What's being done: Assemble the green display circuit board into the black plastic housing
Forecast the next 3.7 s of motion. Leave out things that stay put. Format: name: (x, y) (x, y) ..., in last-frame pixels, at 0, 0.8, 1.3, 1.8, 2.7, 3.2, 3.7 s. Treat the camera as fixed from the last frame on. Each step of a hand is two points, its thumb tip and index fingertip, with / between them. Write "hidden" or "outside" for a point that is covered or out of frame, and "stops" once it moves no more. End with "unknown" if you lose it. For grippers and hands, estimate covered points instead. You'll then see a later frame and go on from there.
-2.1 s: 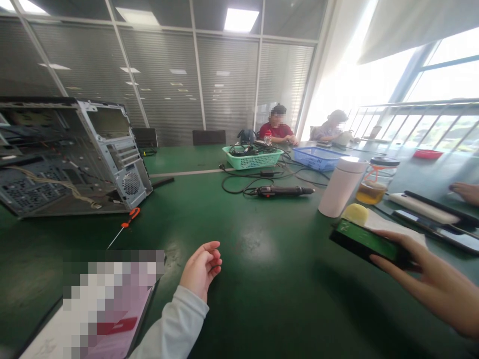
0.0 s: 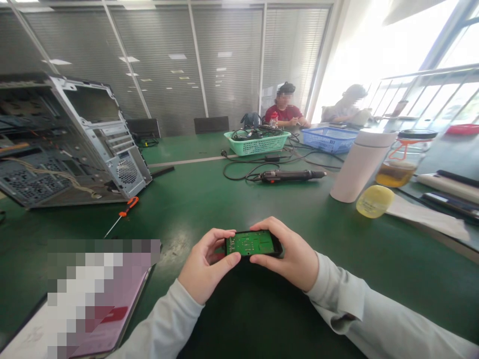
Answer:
green display circuit board: (251, 243) (249, 242) (240, 255) (207, 233) (209, 233) (212, 231) (211, 228)
black plastic housing: (254, 247) (255, 262) (259, 284) (261, 228) (254, 240) (324, 244) (430, 251)
left hand: (241, 253)/(235, 240) (232, 242)/(232, 234) (230, 243)/(233, 256) (205, 234)/(223, 235) (204, 235)/(224, 234) (206, 234)/(222, 232) (203, 234)/(220, 230)
right hand: (250, 256)/(252, 232) (261, 244)/(257, 238) (255, 254)/(248, 230) (270, 216)/(256, 224) (260, 233)/(248, 239) unknown

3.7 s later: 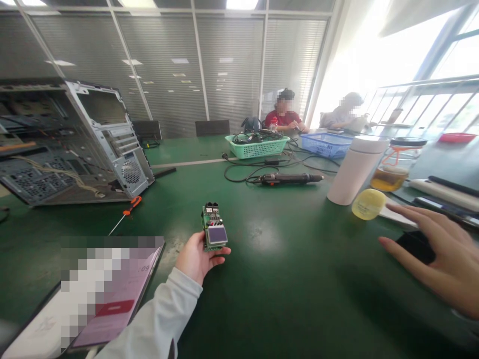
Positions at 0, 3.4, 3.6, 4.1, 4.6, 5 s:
green display circuit board: (214, 226) hidden (242, 261) (240, 237) (235, 235) (246, 234)
black plastic housing: (415, 247) hidden (245, 264) (241, 248) (251, 244) (248, 243)
left hand: (207, 232)/(222, 228) (232, 260)/(242, 236) (209, 239)/(221, 221) (226, 246)/(230, 221) (218, 227)/(228, 256) (235, 238)/(232, 227)

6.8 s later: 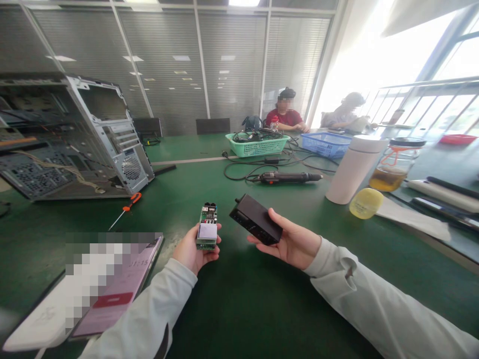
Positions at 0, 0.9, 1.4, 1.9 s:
black plastic housing: (256, 219) (307, 237) (353, 243) (429, 254)
right hand: (264, 214)/(252, 220) (304, 245)/(307, 226) unknown

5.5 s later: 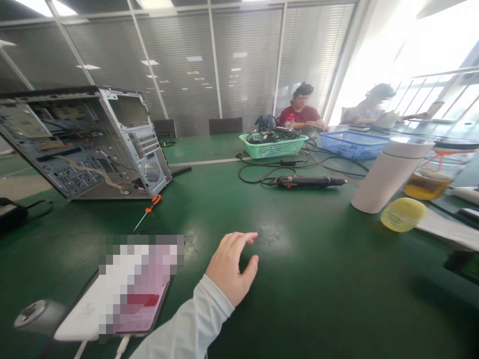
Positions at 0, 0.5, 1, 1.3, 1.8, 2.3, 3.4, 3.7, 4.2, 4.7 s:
green display circuit board: hidden hidden hidden (255, 247) (261, 246) (263, 246) (270, 254) (277, 250) stops
black plastic housing: hidden hidden hidden (259, 252) (264, 253) (269, 251) (275, 257) (282, 253) (285, 257) (286, 267)
left hand: (252, 256)/(258, 238) (251, 257)/(258, 238) (248, 252)/(254, 234) (236, 243)/(247, 232) (250, 256)/(249, 232) (255, 251)/(251, 238) (256, 256)/(254, 249) (259, 255)/(259, 245) (261, 258)/(261, 248) (262, 256)/(259, 252)

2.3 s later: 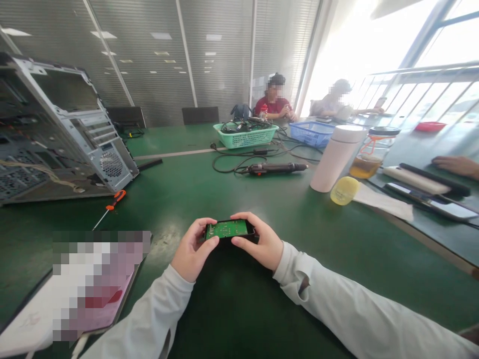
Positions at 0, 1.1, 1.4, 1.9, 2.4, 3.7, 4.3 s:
green display circuit board: (227, 229) (232, 236) (240, 231) (242, 233) (240, 234) (229, 242) (207, 226)
black plastic housing: (231, 233) (238, 238) (244, 233) (245, 235) (245, 243) (247, 261) (256, 220)
left hand: (218, 235)/(216, 224) (220, 239)/(218, 234) (223, 238)/(224, 229) (225, 241)/(225, 232) (224, 239)/(223, 235) (221, 234)/(226, 234) (201, 225)/(210, 225)
right hand: (234, 238)/(233, 219) (238, 250)/(238, 222) (248, 241)/(246, 221) (247, 240)/(244, 219) (247, 239)/(244, 222) (241, 235)/(239, 230) (261, 211)/(245, 232)

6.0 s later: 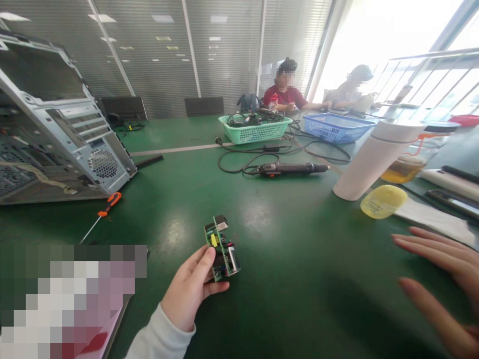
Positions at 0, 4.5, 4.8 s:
green display circuit board: (222, 248) (342, 272) (237, 271)
black plastic housing: hidden (344, 279) (243, 275)
left hand: (218, 248)/(223, 248) (221, 285)/(228, 271) (211, 266)/(215, 245)
right hand: (395, 277)/(380, 245) (324, 296)/(310, 255) (250, 286)/(235, 256)

